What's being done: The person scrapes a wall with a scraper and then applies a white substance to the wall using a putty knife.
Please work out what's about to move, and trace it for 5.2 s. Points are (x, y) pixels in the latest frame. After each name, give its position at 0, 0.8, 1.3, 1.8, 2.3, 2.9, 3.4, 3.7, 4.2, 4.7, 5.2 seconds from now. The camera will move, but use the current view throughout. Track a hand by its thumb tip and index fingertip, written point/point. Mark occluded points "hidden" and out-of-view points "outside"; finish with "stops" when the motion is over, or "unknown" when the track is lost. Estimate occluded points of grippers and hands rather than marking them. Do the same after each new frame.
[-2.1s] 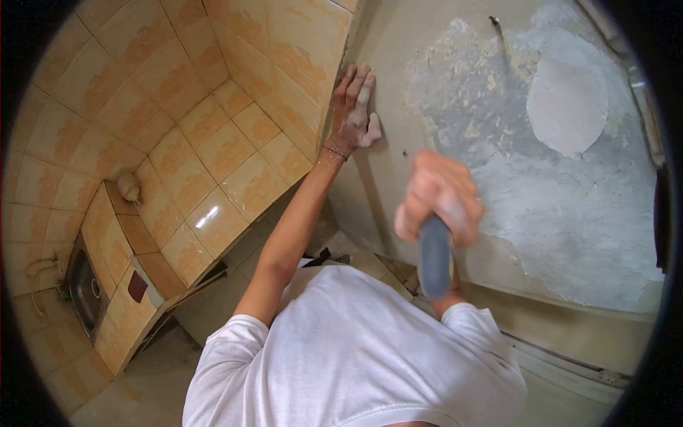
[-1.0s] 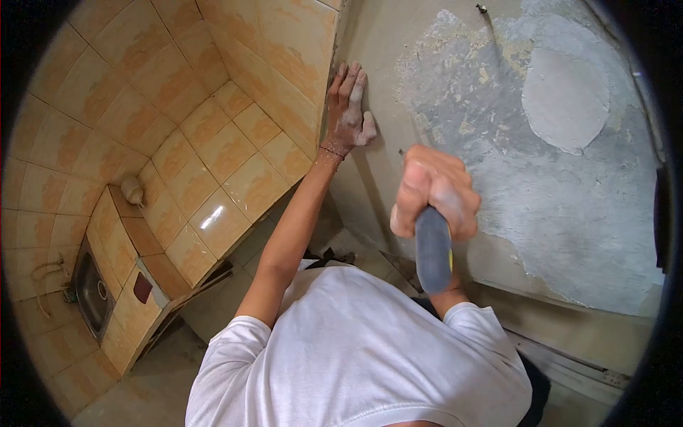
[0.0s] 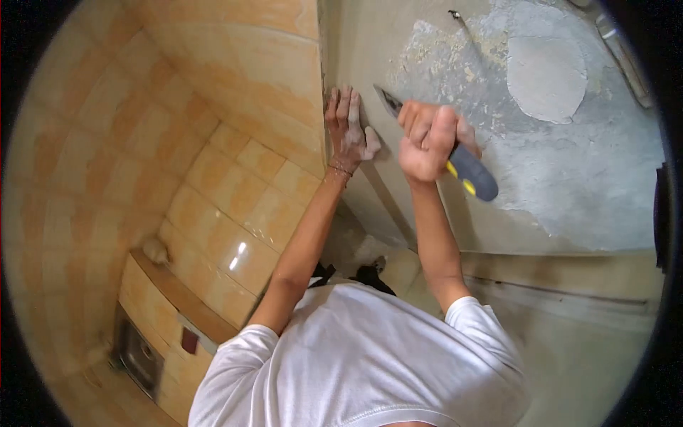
putty knife with gray and yellow handle: (435, 141) (434, 152) (432, 154) (443, 176) (445, 189) (442, 168) (448, 192) (436, 191) (446, 186) (449, 180) (446, 154)
left hand: (371, 127)/(354, 91) (379, 135)/(364, 96) stops
right hand: (455, 127)/(446, 155) (457, 142)/(439, 167) (461, 145)/(438, 167) (479, 180)/(453, 200) (468, 177)/(447, 196) (469, 165)/(454, 179) (464, 152)/(451, 175) (453, 178)/(433, 189) (475, 162)/(451, 187) (475, 167)/(455, 192) (466, 160)/(452, 166)

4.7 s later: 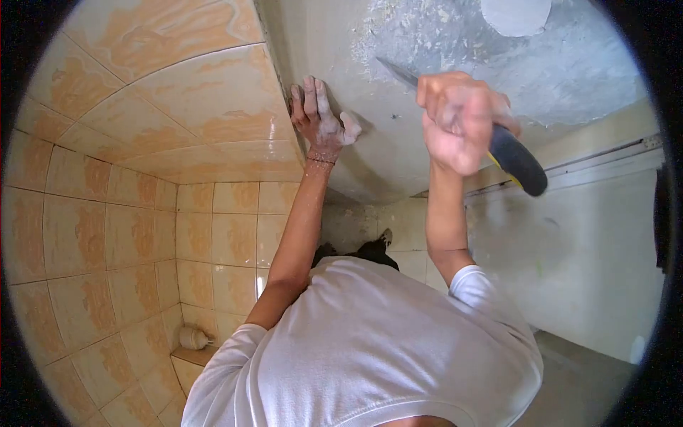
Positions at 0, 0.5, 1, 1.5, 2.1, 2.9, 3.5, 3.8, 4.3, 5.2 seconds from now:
putty knife with gray and yellow handle: (463, 120) (436, 97) (455, 102) (478, 124) (442, 97) (451, 131) (460, 124) (438, 106) (450, 132) (459, 145)
left hand: (345, 110)/(317, 80) (345, 113)/(317, 81) (345, 112)/(317, 80) (345, 111)/(317, 79) (349, 112)/(319, 80) (354, 112)/(326, 73) stops
right hand: (486, 97)/(470, 129) (460, 94)/(446, 106) (456, 76)/(457, 108) (479, 90)/(462, 108) (428, 74)/(424, 97) (436, 105)/(431, 118) (465, 112)/(407, 71) (419, 81)/(404, 82) (399, 121)/(396, 114) (436, 125)/(453, 147)

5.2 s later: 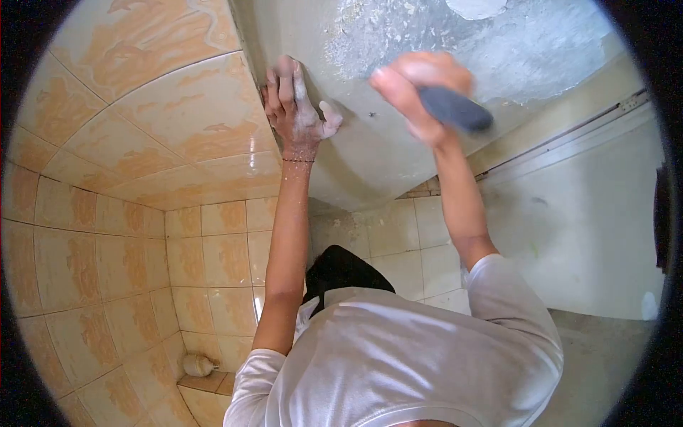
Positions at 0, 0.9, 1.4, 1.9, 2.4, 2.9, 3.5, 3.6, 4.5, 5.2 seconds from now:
putty knife with gray and yellow handle: (427, 96) (428, 80) (453, 106) (446, 114) (433, 108) (434, 103) (445, 111) (422, 93) (420, 98) (414, 94)
right hand: (399, 77)/(422, 102) (389, 75)/(385, 80) (411, 66)/(400, 93) (424, 68)/(423, 102) (436, 70)/(432, 101) (440, 63)/(434, 102) (445, 70)/(438, 100) (438, 63)/(429, 92) (441, 64)/(430, 97) (440, 68)/(428, 97)

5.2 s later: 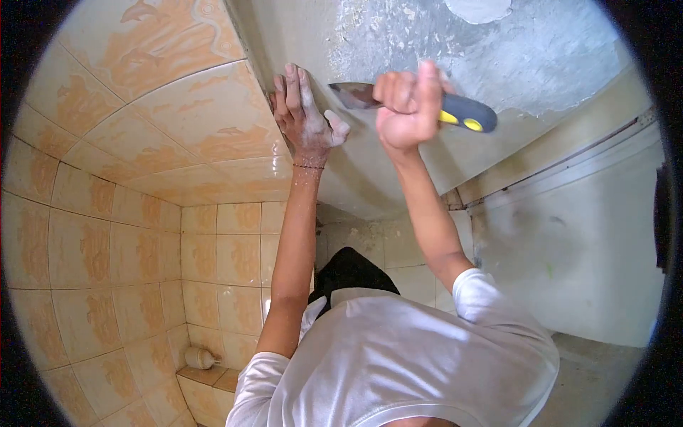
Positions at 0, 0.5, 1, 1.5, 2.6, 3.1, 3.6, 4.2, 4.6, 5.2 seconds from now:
putty knife with gray and yellow handle: (413, 102) (431, 113) (439, 109) (436, 123) (467, 98) (538, 72) (514, 53) (512, 46) (452, 3) (435, 16)
right hand: (438, 75)/(428, 106) (473, 87)/(453, 118) (466, 81)/(446, 116) (454, 91)/(437, 121) (486, 58)/(472, 103) (600, 60)/(558, 93) (558, 25)/(518, 56) (525, 1)/(503, 41) outside/(486, 20) outside/(451, 8)

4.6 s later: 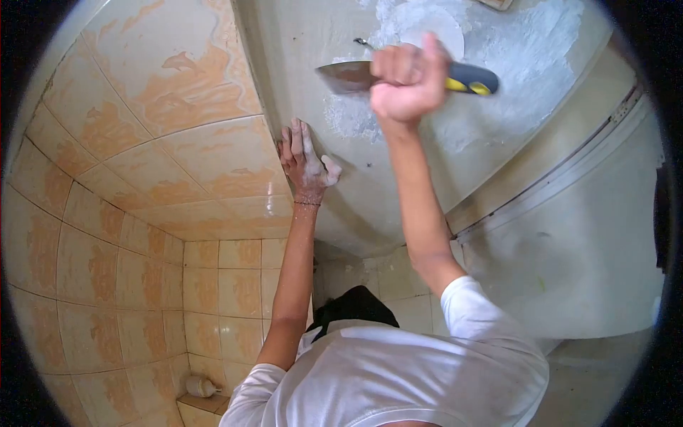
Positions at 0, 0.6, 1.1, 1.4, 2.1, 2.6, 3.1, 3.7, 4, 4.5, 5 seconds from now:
putty knife with gray and yellow handle: (408, 77) (395, 91) (382, 98) (369, 119) (416, 165) (411, 145) (408, 143) (418, 162) (438, 164) (433, 156) (410, 187)
right hand: (447, 46)/(433, 84) (420, 50)/(407, 81) (397, 74)/(399, 104) (369, 107)/(369, 130) (384, 136)/(388, 155) (391, 133)/(394, 152) (399, 134)/(410, 154) (397, 138)/(397, 158) (421, 133)/(432, 163) (425, 135)/(430, 160) (422, 195)/(408, 188)

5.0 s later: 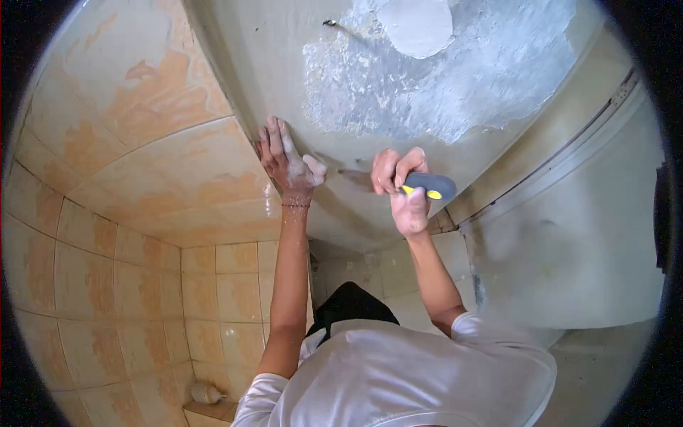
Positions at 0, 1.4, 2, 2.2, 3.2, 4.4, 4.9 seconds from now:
putty knife with gray and yellow handle: (399, 184) (376, 198) (360, 150) (355, 142) (351, 140) (354, 137) (355, 134)
right hand: (412, 193)/(397, 185) (378, 213)/(370, 216) (360, 163)/(344, 130) (359, 157)/(346, 125) (351, 152)/(339, 119) (353, 149)/(348, 120) (351, 145)/(343, 114)

